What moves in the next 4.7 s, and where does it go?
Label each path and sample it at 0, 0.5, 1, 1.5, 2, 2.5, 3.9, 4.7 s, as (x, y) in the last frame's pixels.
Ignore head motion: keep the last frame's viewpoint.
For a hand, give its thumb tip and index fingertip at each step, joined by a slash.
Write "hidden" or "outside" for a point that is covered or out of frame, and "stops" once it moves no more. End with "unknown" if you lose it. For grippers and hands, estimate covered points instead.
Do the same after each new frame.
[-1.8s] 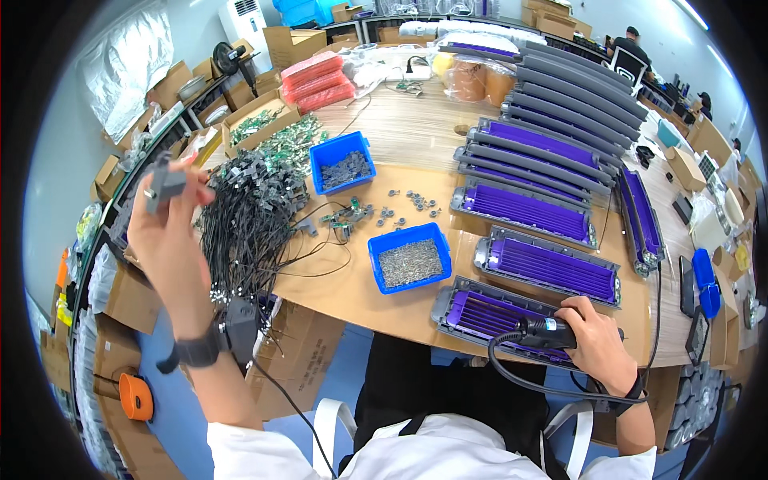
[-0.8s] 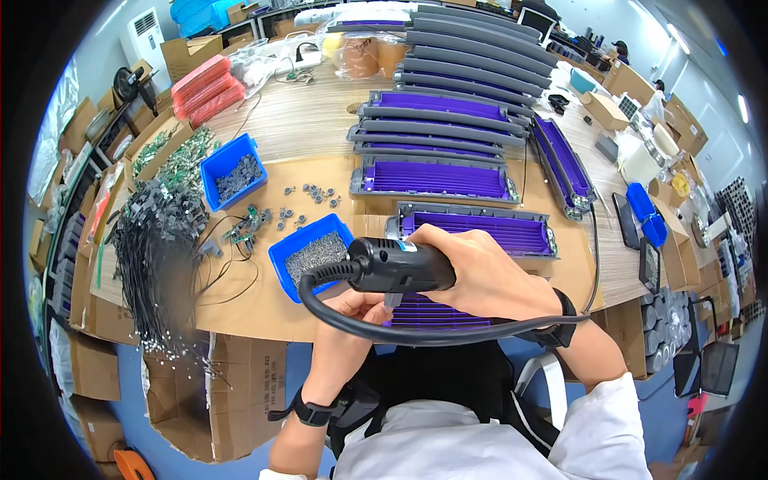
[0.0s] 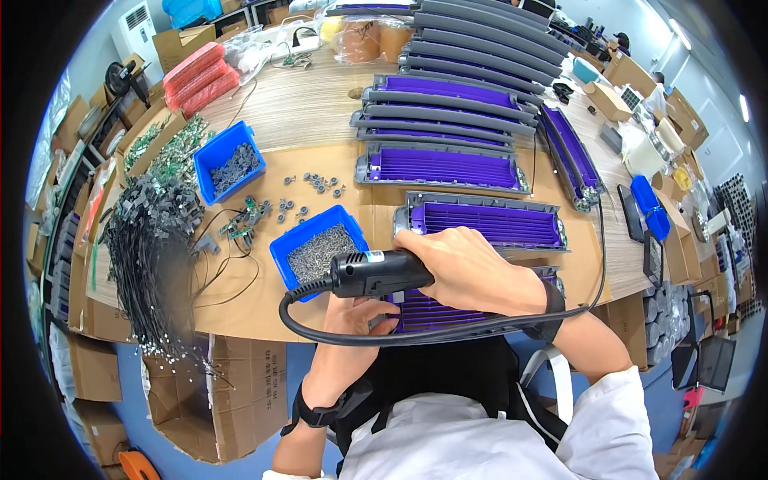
black corded electric screwdriver: (394, 272) (392, 273) (395, 271) (392, 274) (376, 273) (372, 274) (408, 188) (420, 181)
gray housing with purple grille: (468, 307) (462, 309) (463, 312) (459, 315) (449, 317) (442, 318) (413, 315) (414, 313)
small gray circuit module with wire: (394, 299) (387, 302) (387, 304) (385, 305) (379, 305) (376, 308) (366, 307) (366, 305)
left hand: (392, 326)/(392, 315) (393, 317)/(385, 294) (387, 310)/(384, 288) (387, 312)/(379, 294) (380, 317)/(375, 289) (380, 317)/(373, 290) (371, 317)/(366, 291) (372, 316)/(355, 275)
right hand: (427, 279)/(409, 251) (418, 278)/(409, 254) (418, 281)/(412, 255) (416, 285)/(408, 260) (402, 288)/(383, 259) (395, 287)/(377, 256) (338, 221)/(348, 176) (350, 207)/(368, 156)

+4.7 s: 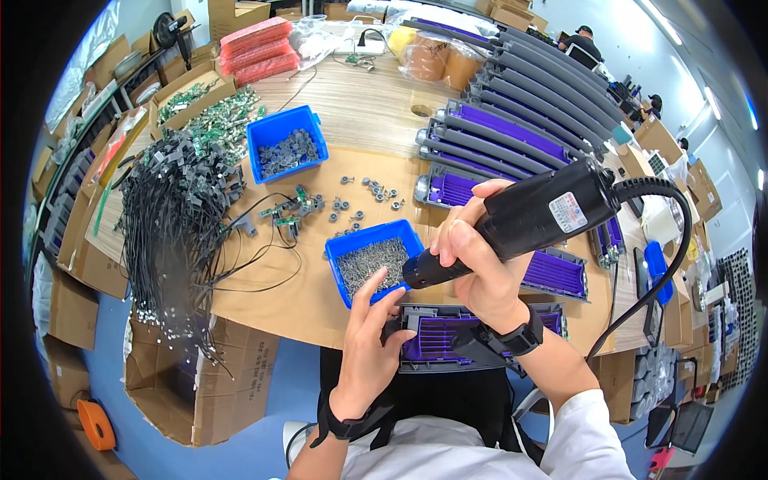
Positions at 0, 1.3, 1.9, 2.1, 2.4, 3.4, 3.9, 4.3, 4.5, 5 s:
black corded electric screwdriver: (518, 221) (568, 247) (542, 278) (536, 280) (532, 273) (543, 257) (494, 210) (486, 209) (492, 213) (515, 219)
left hand: (408, 334)/(404, 291) (409, 336)/(409, 307) (408, 334)/(410, 307) (410, 334)/(410, 306) (410, 335)/(410, 307) (411, 332)/(410, 306) (410, 333)/(412, 308) (407, 332)/(411, 309) (407, 332)/(411, 309) (411, 335)/(407, 284)
right hand: (448, 229)/(472, 184) (480, 267)/(505, 211) (454, 300)/(480, 252) (448, 302)/(469, 255) (444, 295)/(472, 250) (454, 282)/(476, 226) (421, 221)/(436, 188) (419, 223)/(437, 185) (425, 225)/(444, 184) (442, 223)/(465, 179)

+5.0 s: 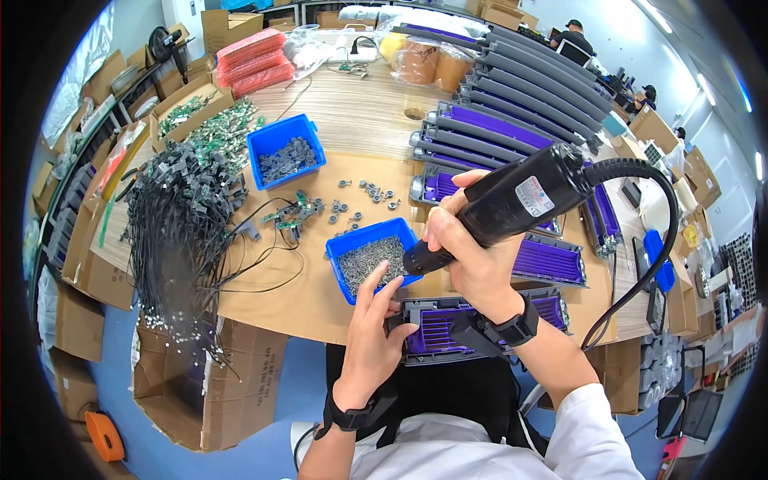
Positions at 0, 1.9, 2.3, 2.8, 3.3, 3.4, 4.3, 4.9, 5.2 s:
black corded electric screwdriver: (502, 209) (520, 255) (487, 262) (468, 267) (448, 253) (484, 259) (542, 328) (605, 354) (669, 263)
gray housing with purple grille: (480, 326) (478, 328) (479, 326) (480, 327) (482, 327) (483, 326) (506, 339) (556, 334) (622, 239)
left hand: (412, 329)/(405, 280) (411, 325)/(411, 301) (414, 326)/(409, 300) (413, 326)/(408, 303) (412, 327)/(407, 305) (411, 326)/(406, 305) (440, 350)/(432, 331) (491, 355)/(490, 338) (495, 352)/(445, 268)
right hand: (432, 216)/(453, 174) (429, 287)/(446, 237) (407, 287)/(424, 239) (395, 299)/(408, 258) (387, 299)/(396, 255) (406, 298)/(412, 243) (552, 331)/(547, 303) (602, 338)/(616, 310) (650, 285)/(668, 265)

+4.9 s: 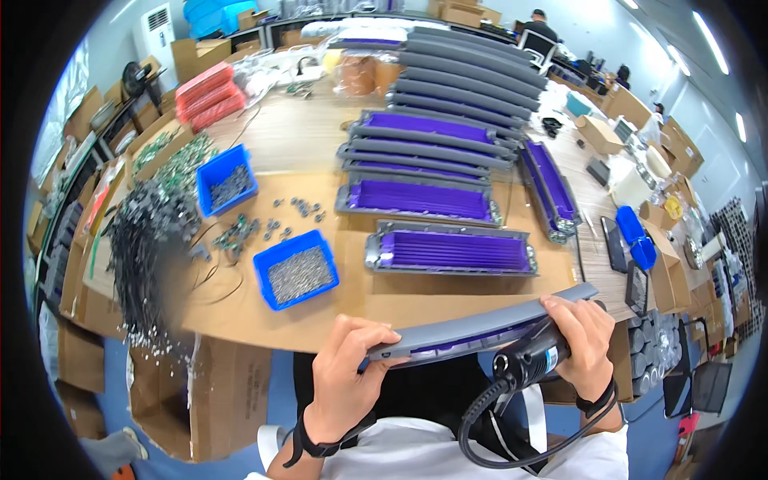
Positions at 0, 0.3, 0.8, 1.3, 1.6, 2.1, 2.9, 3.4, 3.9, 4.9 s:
black corded electric screwdriver: (546, 349) (633, 236) (591, 165) (673, 192) (670, 232) (653, 235) (571, 154) (475, 198) (468, 230) (485, 281)
gray housing with purple grille: (482, 330) (574, 217) (570, 181) (648, 162) (636, 181) (594, 193) (550, 177) stops
gray housing with purple grille: (452, 251) (452, 251) (452, 251) (452, 251) (452, 251) (452, 251) (452, 251) (452, 251) (445, 274) (422, 312)
gray housing with purple grille: (419, 199) (419, 199) (419, 199) (419, 199) (419, 199) (419, 199) (419, 199) (419, 199) (434, 210) (441, 231)
left hand: (405, 355)/(390, 336) (401, 350)/(338, 270) (367, 334)/(367, 311) (368, 332)/(370, 315) (367, 332)/(370, 314) (365, 335)/(369, 317) (371, 334)/(372, 316) (377, 334)/(379, 308) (396, 309)/(396, 298) (245, 235)/(240, 225)
right hand: (543, 331)/(551, 299) (613, 263)/(632, 238) (586, 191)/(595, 184) (660, 201)/(675, 201) (667, 221)/(689, 216) (653, 222)/(673, 208) (563, 179)/(573, 177) (486, 216)/(484, 190) (485, 242)/(475, 216) (500, 288)/(487, 266)

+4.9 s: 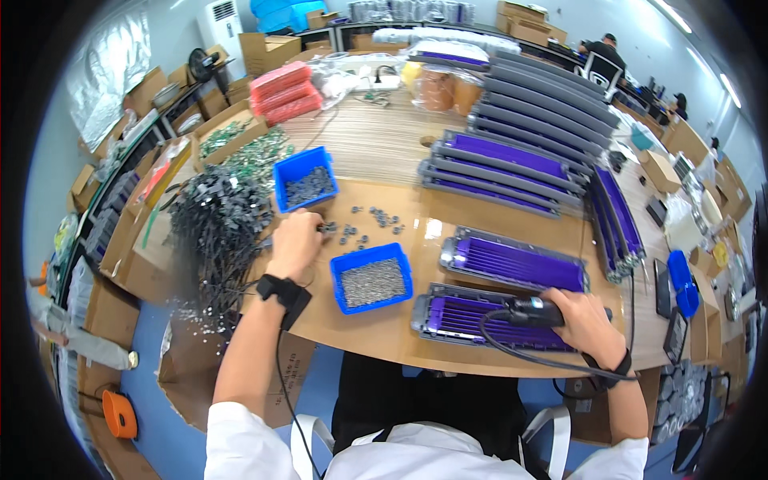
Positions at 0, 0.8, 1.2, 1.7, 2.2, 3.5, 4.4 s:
black corded electric screwdriver: (546, 313) (551, 322) (553, 320) (473, 305) (484, 277) (441, 303) (426, 298)
gray housing with purple grille: (498, 320) (498, 320) (498, 320) (498, 320) (498, 320) (491, 340) (484, 345)
small gray circuit module with wire: (319, 228) hidden (214, 352) (341, 340) (437, 320) (430, 325) (420, 323)
right hand: (558, 322)/(551, 299) (559, 335)/(551, 308) (559, 332)/(553, 308) (478, 327)/(475, 289) (485, 309)/(486, 266) (458, 316)/(449, 287) (441, 314)/(443, 291)

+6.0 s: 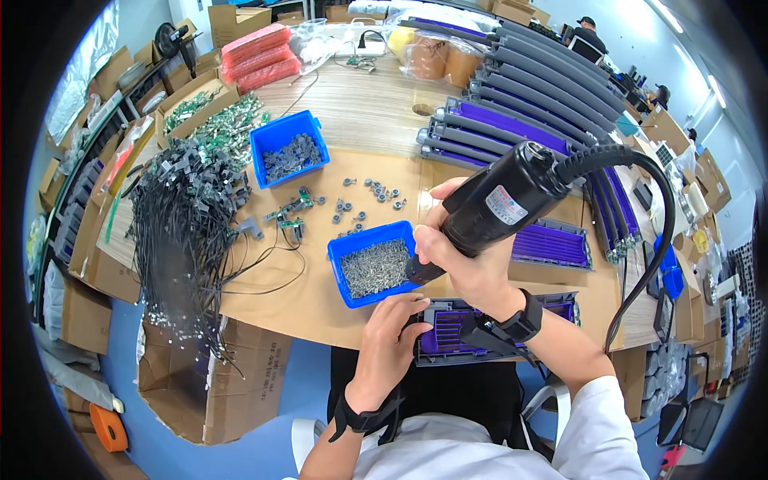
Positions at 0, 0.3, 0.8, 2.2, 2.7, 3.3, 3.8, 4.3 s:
black corded electric screwdriver: (486, 211) (480, 214) (475, 217) (518, 213) (521, 219) (523, 214) (530, 220) (566, 238)
left hand: (426, 325)/(423, 304) (427, 324)/(424, 303) (427, 325)/(426, 303) (428, 327)/(415, 278) (427, 328)/(417, 284) (428, 327)/(420, 291) (427, 327)/(423, 294) (426, 326)/(425, 303)
right hand: (418, 232)/(434, 189) (412, 237)/(425, 193) (408, 240)/(421, 197) (455, 220)/(474, 175) (447, 232)/(467, 184) (447, 235)/(461, 185) (450, 236)/(466, 192) (476, 262)/(495, 215)

